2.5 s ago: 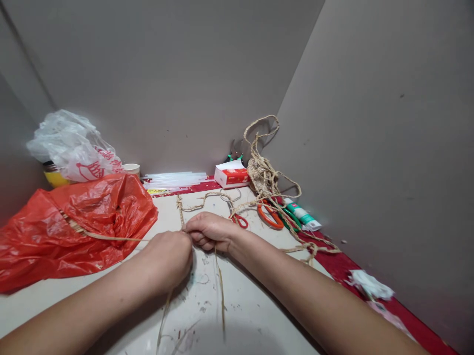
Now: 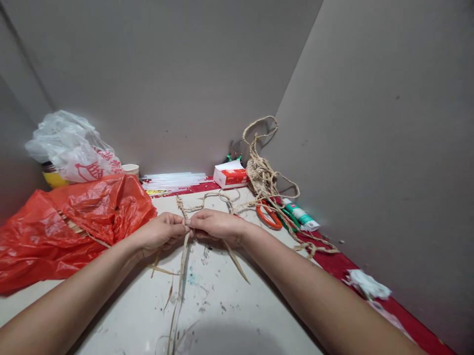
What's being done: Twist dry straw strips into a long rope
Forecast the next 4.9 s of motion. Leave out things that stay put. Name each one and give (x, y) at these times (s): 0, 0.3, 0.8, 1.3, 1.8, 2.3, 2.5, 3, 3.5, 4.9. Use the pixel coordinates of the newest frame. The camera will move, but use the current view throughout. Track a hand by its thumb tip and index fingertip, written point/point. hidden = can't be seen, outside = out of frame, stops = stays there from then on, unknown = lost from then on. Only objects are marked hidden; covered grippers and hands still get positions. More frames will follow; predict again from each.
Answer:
braided straw rope with loose ends: (187, 228) (190, 230) (184, 232) (186, 223) (186, 229) (186, 238) (184, 238) (178, 233) (177, 246) (183, 239)
left hand: (194, 229)/(188, 235) (193, 232)/(186, 240) (190, 260)/(190, 270) (188, 216)/(189, 228) (191, 229)/(182, 237) (189, 239)/(184, 244) (185, 241)/(184, 245) (183, 237)/(177, 241) (183, 242)/(176, 243) (202, 252)/(191, 236)
right hand: (185, 224)/(193, 237) (192, 230)/(201, 236) (184, 235)/(193, 239) (187, 227)/(190, 235) (189, 236)/(190, 244) (198, 233)/(197, 243) (192, 235)/(194, 244) (184, 237)/(187, 243) (186, 249)/(189, 258) (182, 236)/(189, 238)

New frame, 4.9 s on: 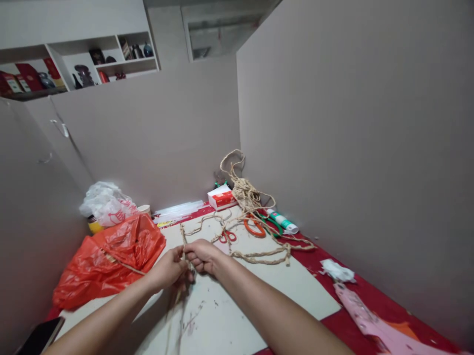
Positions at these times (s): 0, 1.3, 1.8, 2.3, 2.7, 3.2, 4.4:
thin straw strip: (127, 265) (127, 265) (126, 265) (143, 223) (222, 260) (200, 257) (208, 257)
right hand: (185, 252)/(189, 252) (204, 247)/(205, 253) (125, 275)/(127, 274) (138, 228)/(145, 228) (230, 250)/(220, 248) (181, 244)/(181, 249) (206, 236)/(212, 238)

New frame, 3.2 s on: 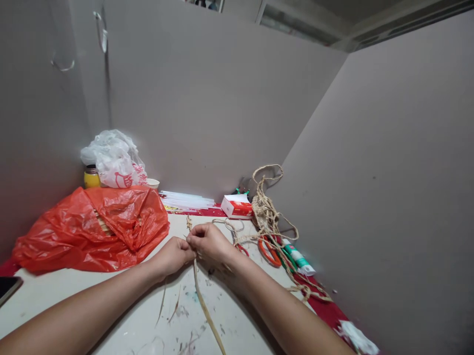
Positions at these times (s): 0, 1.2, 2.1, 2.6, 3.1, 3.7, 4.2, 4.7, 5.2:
thin straw strip: (207, 261) (217, 265) (208, 269) (237, 313) (228, 308) (245, 303) (237, 337) (157, 303) (151, 309)
left hand: (197, 256)/(188, 260) (202, 254)/(195, 263) (201, 253)/(196, 261) (204, 251)/(193, 261) (204, 254)/(198, 262) (203, 252)/(195, 263) (204, 252)/(198, 262) (202, 247)/(199, 251) (201, 251)/(196, 247)
right hand: (190, 240)/(189, 244) (224, 243)/(228, 246) (204, 261)/(206, 262) (207, 256)/(205, 260) (206, 257)/(207, 262) (206, 260)/(207, 269) (198, 261)/(195, 268) (207, 233)/(205, 242) (194, 246)/(197, 264)

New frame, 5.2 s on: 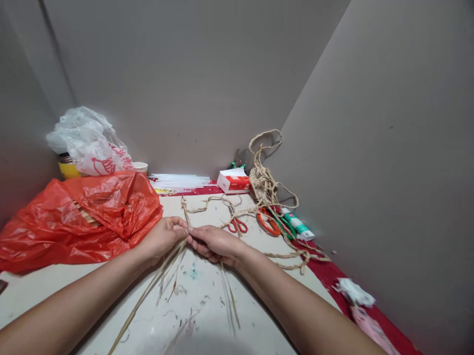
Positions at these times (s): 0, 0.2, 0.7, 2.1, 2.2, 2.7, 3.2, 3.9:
thin straw strip: (144, 295) (133, 299) (140, 277) hidden hidden hidden hidden hidden
left hand: (194, 231)/(188, 228) (195, 230)/(190, 229) (194, 229)/(189, 232) (192, 235)/(191, 243) (192, 233)/(191, 244) (192, 234)/(187, 244) (194, 235)/(187, 244) (196, 233)/(188, 240)
right hand: (187, 227)/(191, 244) (188, 229)/(194, 242) (190, 233)/(189, 244) (190, 237)/(194, 244) (190, 236)/(195, 245) (195, 241)/(196, 251) (198, 243)/(199, 256) (195, 226)/(196, 238)

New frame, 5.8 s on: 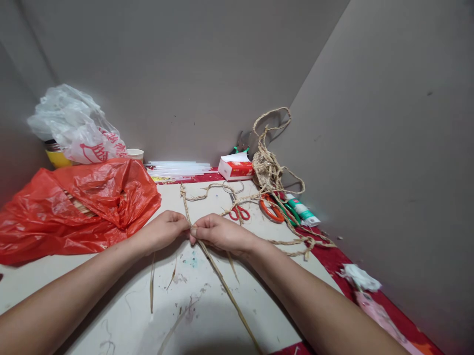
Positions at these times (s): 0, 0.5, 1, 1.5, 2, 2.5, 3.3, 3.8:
left hand: (190, 226)/(185, 238) (193, 231)/(189, 237) (194, 228)/(184, 236) (196, 227)/(187, 232) (196, 229)/(190, 234) (199, 236)/(203, 239) (192, 228)/(190, 242) (194, 227)/(192, 241)
right hand: (191, 233)/(193, 244) (198, 232)/(205, 242) (192, 244)/(192, 255) (198, 214)/(200, 226) (191, 225)/(202, 238) (194, 231)/(201, 239) (192, 233)/(194, 240) (194, 233)/(196, 244)

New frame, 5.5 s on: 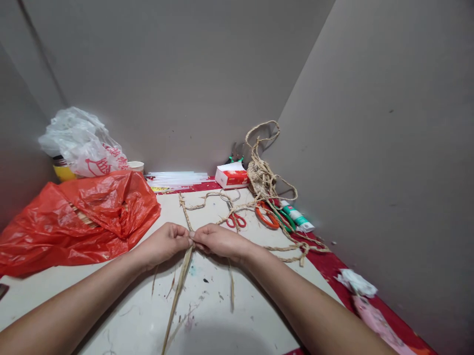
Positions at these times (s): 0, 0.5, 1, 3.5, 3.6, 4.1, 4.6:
wide straw strip: hidden hidden hidden (51, 244) (105, 261) (116, 269) (124, 273)
red plastic bag: (83, 220) (83, 220) (83, 220) (89, 217) (95, 218) (67, 217) (67, 217)
left hand: (197, 242)/(187, 248) (174, 227)/(163, 236) (126, 211)/(126, 213) (64, 197)/(67, 203) (71, 222)/(70, 224) (115, 275)/(120, 281) (143, 223)/(135, 231)

